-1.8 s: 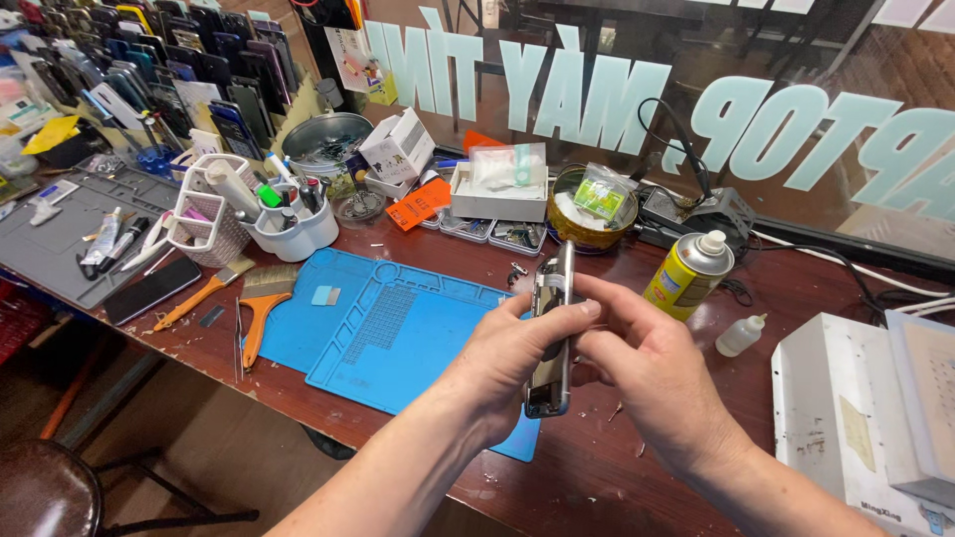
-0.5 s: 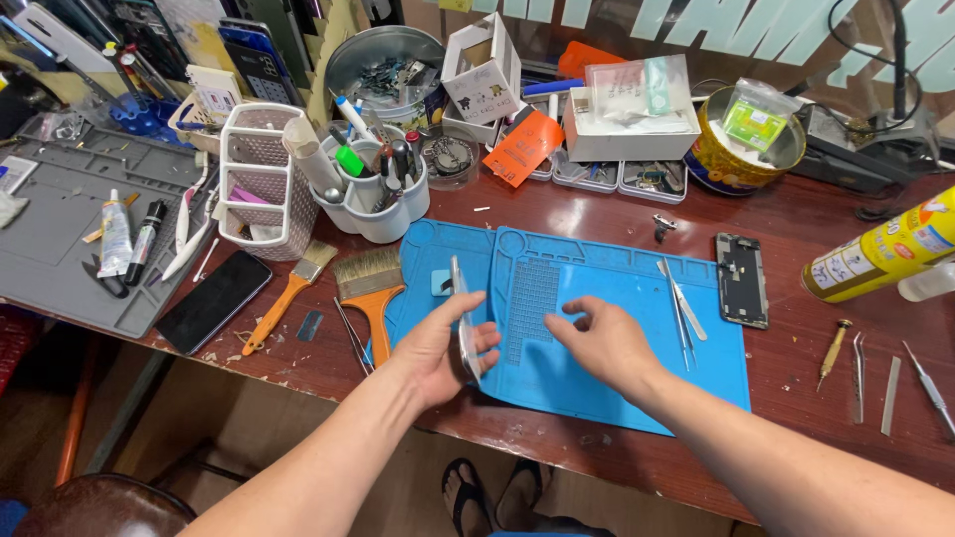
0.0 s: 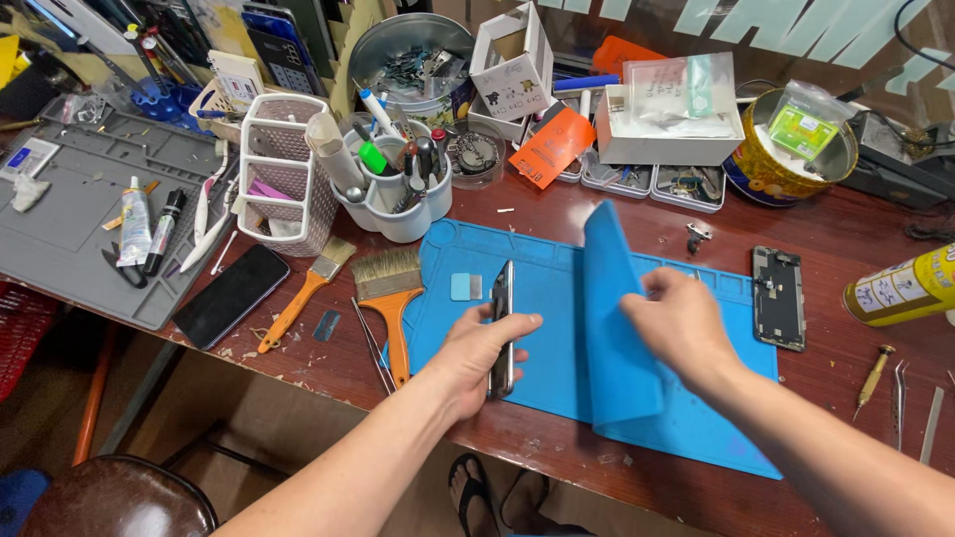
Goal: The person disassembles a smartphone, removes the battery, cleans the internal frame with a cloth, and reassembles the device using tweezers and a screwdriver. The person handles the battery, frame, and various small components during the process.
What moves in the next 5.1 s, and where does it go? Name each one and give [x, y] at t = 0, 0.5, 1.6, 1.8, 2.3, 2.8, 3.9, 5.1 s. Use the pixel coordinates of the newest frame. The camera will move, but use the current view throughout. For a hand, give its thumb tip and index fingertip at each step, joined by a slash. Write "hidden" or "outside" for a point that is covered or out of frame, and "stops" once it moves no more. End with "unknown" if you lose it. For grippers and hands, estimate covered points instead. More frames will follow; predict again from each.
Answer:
opened smartphone frame: [501, 330] [520, 307] [493, 316] [487, 321] [482, 324] [474, 326] [742, 357] outside
blue silicone repair mat: [657, 358] [697, 348] [640, 362] [644, 365] [657, 358] [658, 347] [641, 358] [641, 358]
small SIM card tray: hidden [581, 304] hidden hidden [561, 306] hidden [841, 314] outside
left hand: [533, 319]/[511, 312] [547, 304]/[528, 291] [506, 294]/[505, 303] [500, 299]/[500, 306] [499, 305]/[496, 307] [493, 307]/[492, 305] [803, 334]/[774, 322] outside
right hand: [631, 303]/[634, 299] [718, 308]/[740, 274] [566, 327]/[550, 322] [549, 333]/[564, 317] [590, 306]/[559, 292] [562, 320]/[564, 315] [877, 327]/[863, 302] outside

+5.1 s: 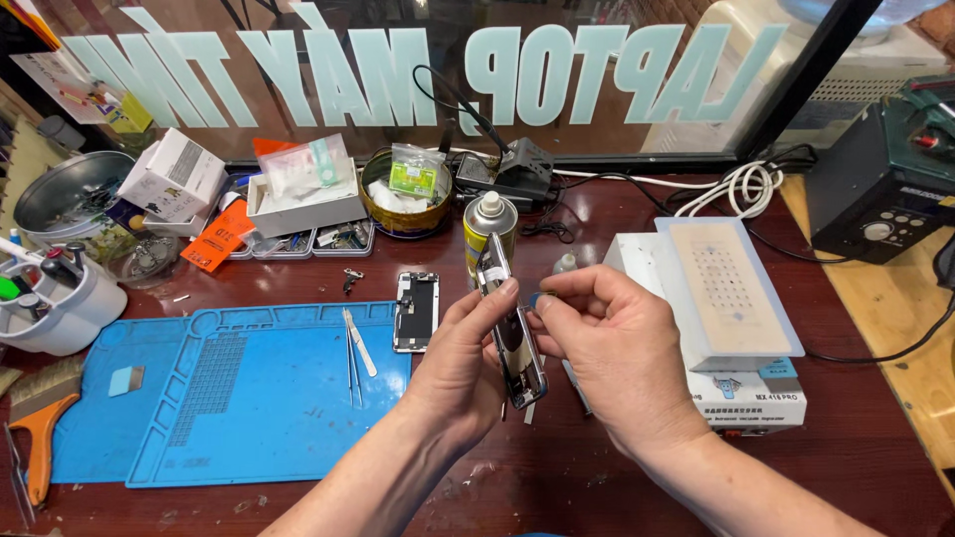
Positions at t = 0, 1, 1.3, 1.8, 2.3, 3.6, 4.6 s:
opened smartphone frame: [510, 322] [471, 318] [456, 316] [354, 318] [285, 322] [210, 302] [210, 346]
small SIM card tray: [534, 301] [496, 292] [446, 285] [363, 274] [307, 301] [337, 274] [326, 284]
left hand: [507, 284]/[512, 291] [472, 281]/[474, 283] [463, 279]/[444, 279] [362, 278]/[326, 286] [240, 307]/[273, 297] [162, 296]/[191, 287] [165, 337]/[197, 330]
right hand: [544, 299]/[538, 290] [503, 290]/[500, 287] [486, 291]/[483, 289] [386, 290]/[387, 281] [324, 305]/[321, 306] [350, 269]/[358, 266] [334, 255]/[337, 252]

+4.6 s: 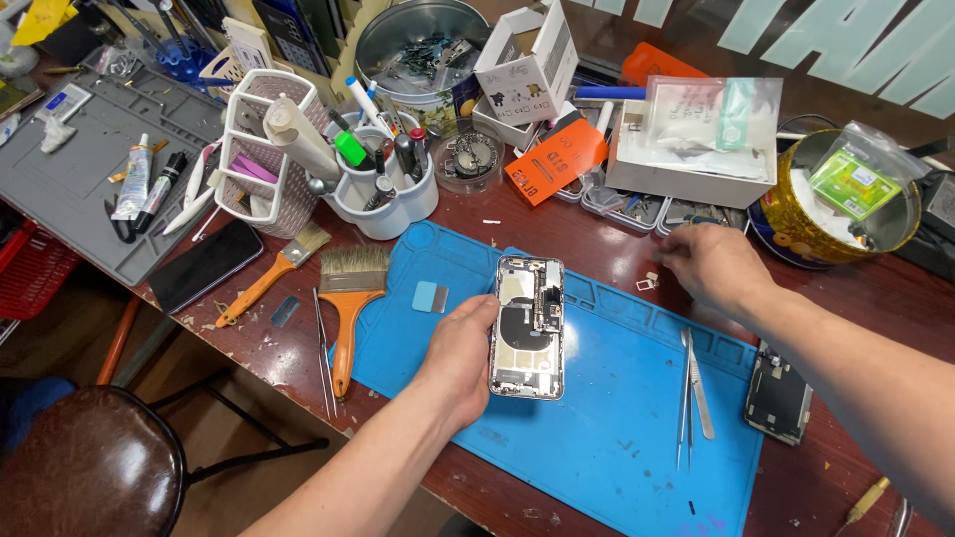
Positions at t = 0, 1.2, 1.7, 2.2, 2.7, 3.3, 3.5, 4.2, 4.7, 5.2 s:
opened smartphone frame: [528, 327] [532, 339] [532, 339] [557, 330] [680, 334] [874, 427] [864, 450] outside outside outside
curved metal tweezers: [913, 518] [913, 518] [913, 518] [913, 518] [913, 518] [913, 518] [913, 518] outside outside outside
small black and silver phone component: hidden [689, 271] [632, 278] hidden hidden [697, 305] stops
left hand: [490, 299]/[512, 297] [498, 311]/[520, 310] [497, 310]/[519, 308] [519, 305]/[545, 303] [636, 295]/[676, 303] [829, 375]/[859, 378] [820, 402]/[855, 406] outside outside outside
right hand: [665, 256]/[660, 249] [693, 263]/[690, 254] [636, 271]/[635, 256] [594, 267]/[594, 257] [753, 397]/[755, 382] [787, 491]/[784, 472] [881, 506]/[888, 502] outside outside outside

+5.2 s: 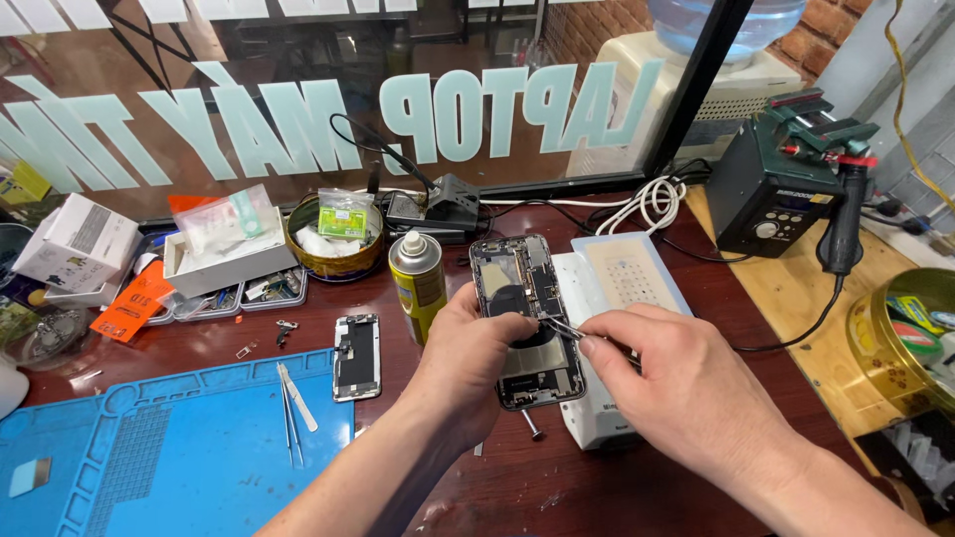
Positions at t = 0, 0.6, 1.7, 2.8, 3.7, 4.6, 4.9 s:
opened smartphone frame: [525, 322] [556, 323] [552, 330] [548, 330] [554, 352] [544, 358] [545, 360]
curved metal tweezers: [579, 334] [608, 337] [586, 289] [620, 273] [623, 295] [615, 303] [614, 312]
left hand: [536, 322]/[528, 291] [563, 316]/[556, 295] [551, 301]/[550, 296] [563, 314]/[547, 311] [571, 317]/[554, 325] [564, 325]/[543, 333] [572, 326]/[538, 337]
right hand: [582, 344]/[579, 327] [621, 353]/[622, 336] [589, 301]/[595, 295] [642, 283]/[627, 264] [651, 307]/[635, 285] [631, 302]/[616, 299] [629, 310]/[612, 302]

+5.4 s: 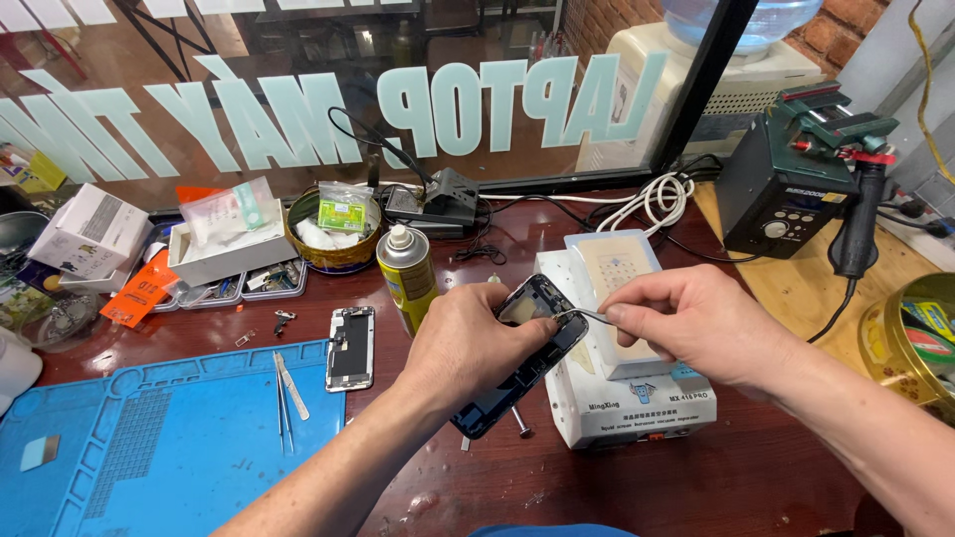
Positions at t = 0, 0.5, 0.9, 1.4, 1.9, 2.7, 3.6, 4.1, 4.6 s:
opened smartphone frame: [519, 355] [519, 362] [521, 363] [520, 364] [521, 367] [527, 372] [522, 367] [483, 392] [284, 434]
curved metal tweezers: [597, 316] [603, 299] [598, 308] [603, 301] [599, 314] [606, 322] [569, 322] [515, 301] [295, 297]
left hand: [550, 326]/[517, 333] [550, 315]/[539, 331] [548, 317]/[533, 336] [552, 316]/[533, 339] [556, 320]/[537, 341] [559, 326]/[540, 350] [535, 342]/[531, 338] [492, 359]/[493, 361] [279, 402]/[288, 402]
right hand: [608, 315]/[602, 322] [618, 301]/[607, 297] [610, 310]/[608, 298] [619, 306]/[618, 301] [623, 322]/[608, 304] [628, 325]/[611, 314] [584, 335]/[576, 316] [533, 315]/[525, 302] [303, 299]/[304, 290]

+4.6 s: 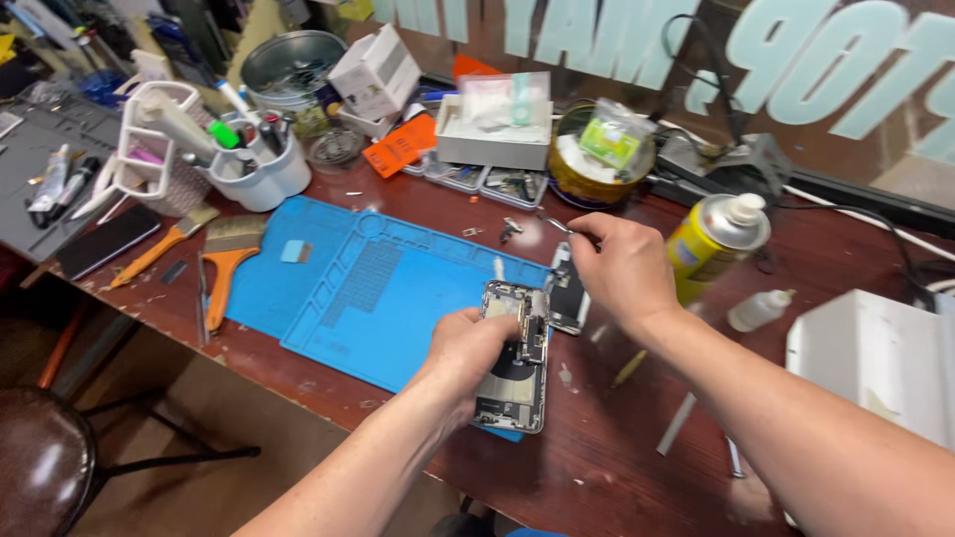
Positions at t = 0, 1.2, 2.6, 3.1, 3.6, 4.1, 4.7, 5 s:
opened smartphone frame: [512, 358] [561, 293] [880, 393] [857, 400] [851, 398] [836, 395] stops
curved metal tweezers: [564, 228] [678, 214] outside outside outside outside outside outside
left hand: [520, 327]/[520, 328] [554, 211]/[591, 243] [875, 278]/[915, 319] [925, 309]/[906, 354] [947, 352]/[904, 363] [930, 361]/[869, 379] [923, 365]/[858, 381] [918, 360]/[852, 375]
right hand: [573, 234]/[573, 224] [680, 237]/[670, 222] outside outside outside outside outside outside

